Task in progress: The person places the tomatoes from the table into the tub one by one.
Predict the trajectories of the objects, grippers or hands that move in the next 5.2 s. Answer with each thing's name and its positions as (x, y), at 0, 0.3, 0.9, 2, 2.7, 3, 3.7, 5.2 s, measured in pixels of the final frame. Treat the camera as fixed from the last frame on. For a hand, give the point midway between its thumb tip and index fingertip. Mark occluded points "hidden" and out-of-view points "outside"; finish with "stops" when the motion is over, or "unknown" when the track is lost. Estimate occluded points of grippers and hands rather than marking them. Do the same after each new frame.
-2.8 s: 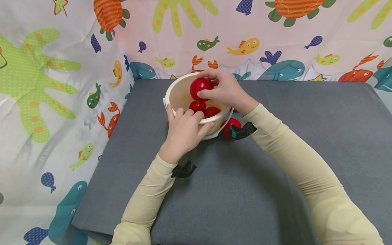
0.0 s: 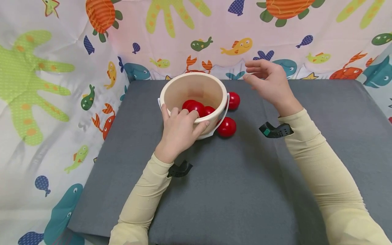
red tomato: (226, 127) (226, 127) (226, 127) (226, 127) (227, 127) (227, 127) (227, 127) (253, 86)
right hand: (245, 71) (256, 78) (261, 96) (245, 109) (228, 121) (226, 123) (228, 122) (255, 79)

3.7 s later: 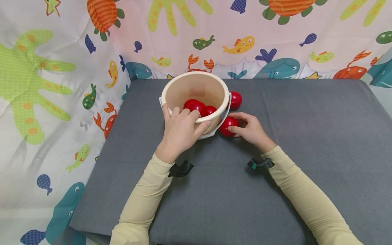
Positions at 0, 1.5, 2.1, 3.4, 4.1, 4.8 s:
red tomato: (229, 127) (256, 86) (226, 75) (201, 104) (208, 112) (208, 112)
right hand: (230, 122) (258, 79) (227, 70) (200, 97) (208, 87) (254, 67)

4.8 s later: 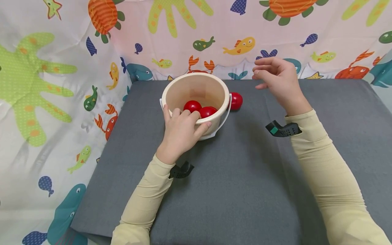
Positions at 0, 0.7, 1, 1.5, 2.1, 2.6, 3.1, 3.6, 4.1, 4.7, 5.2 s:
red tomato: (235, 101) (235, 101) (235, 101) (235, 101) (235, 101) (235, 101) (235, 102) (239, 96) (239, 75) (216, 72) (203, 90)
right hand: (254, 68) (260, 91) (255, 94) (243, 94) (235, 96) (235, 97) (235, 97) (240, 91) (241, 69) (220, 68) (204, 87)

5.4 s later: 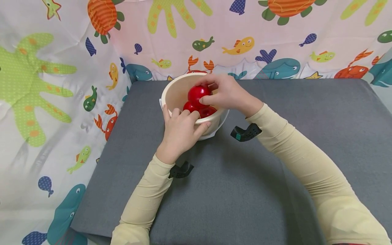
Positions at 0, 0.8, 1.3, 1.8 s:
red tomato: (199, 97) (195, 104) (204, 100) (204, 100)
right hand: (200, 94) (200, 99) (205, 94) (236, 83)

